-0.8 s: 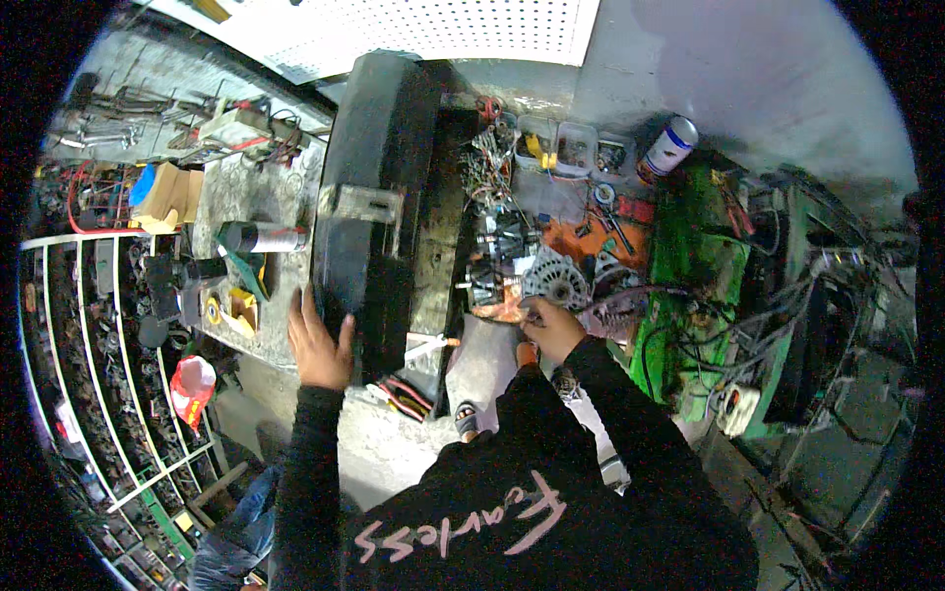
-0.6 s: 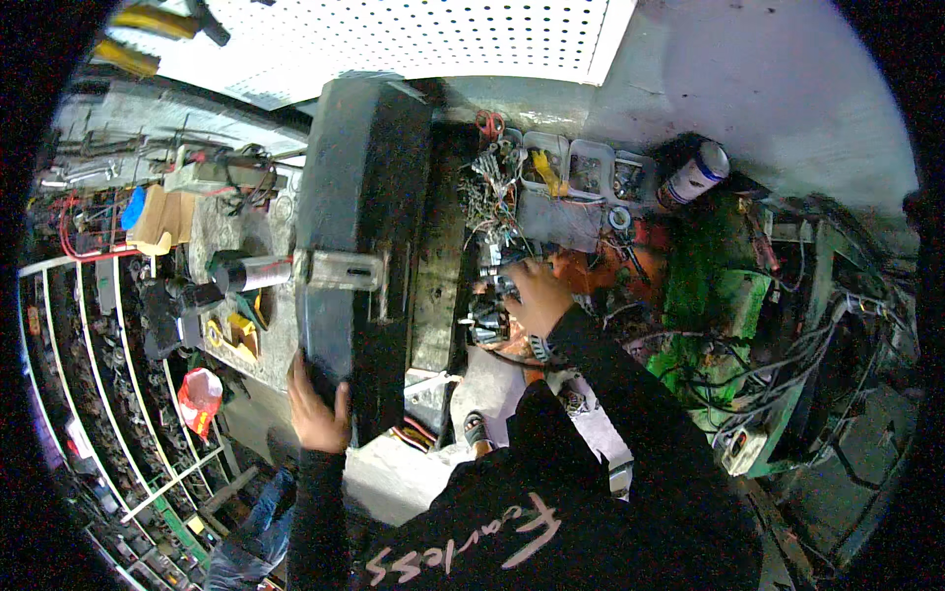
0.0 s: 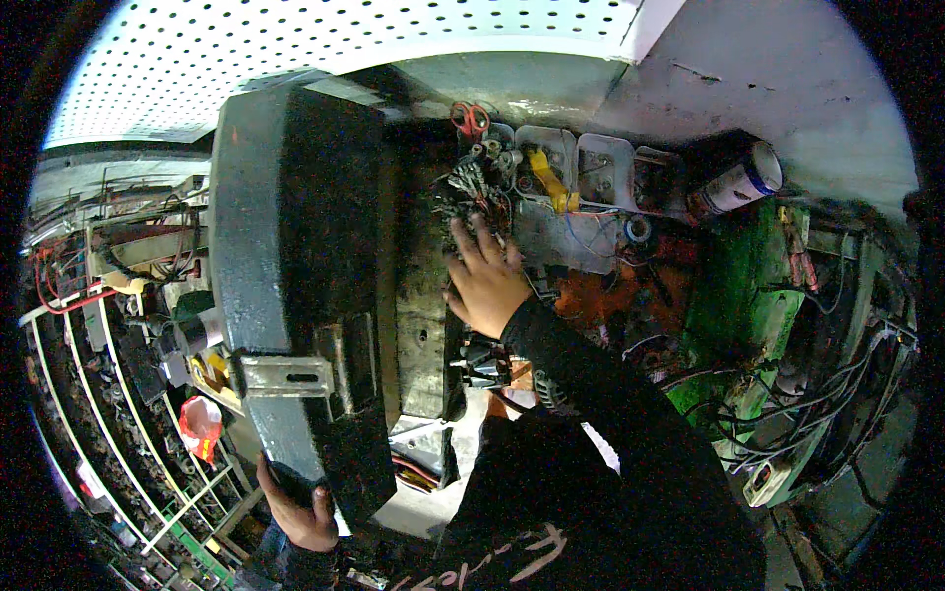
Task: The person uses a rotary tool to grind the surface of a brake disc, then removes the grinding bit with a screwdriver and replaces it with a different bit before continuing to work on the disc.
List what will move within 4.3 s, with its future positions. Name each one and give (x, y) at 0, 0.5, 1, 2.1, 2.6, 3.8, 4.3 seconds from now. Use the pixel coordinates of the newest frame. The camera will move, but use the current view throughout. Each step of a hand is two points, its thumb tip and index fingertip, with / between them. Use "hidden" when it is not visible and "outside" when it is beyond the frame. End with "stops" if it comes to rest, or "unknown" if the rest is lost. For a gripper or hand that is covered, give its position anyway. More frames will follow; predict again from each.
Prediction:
black metal toolbox lid with latch: (300, 310) (298, 298) (305, 292) (295, 297) (314, 321) (276, 294) (271, 294)
left hand: (316, 484)/(256, 451) (315, 487)/(249, 449) (315, 493)/(253, 454) (303, 497)/(244, 461) (315, 496)/(249, 457) (274, 457)/(223, 423) (270, 453)/(216, 421)
right hand: (452, 292)/(454, 260) (445, 234)/(447, 194) (458, 272)/(458, 218) (469, 273)/(473, 224) (498, 237)/(502, 194) (517, 367)/(533, 327) (522, 362)/(522, 329)

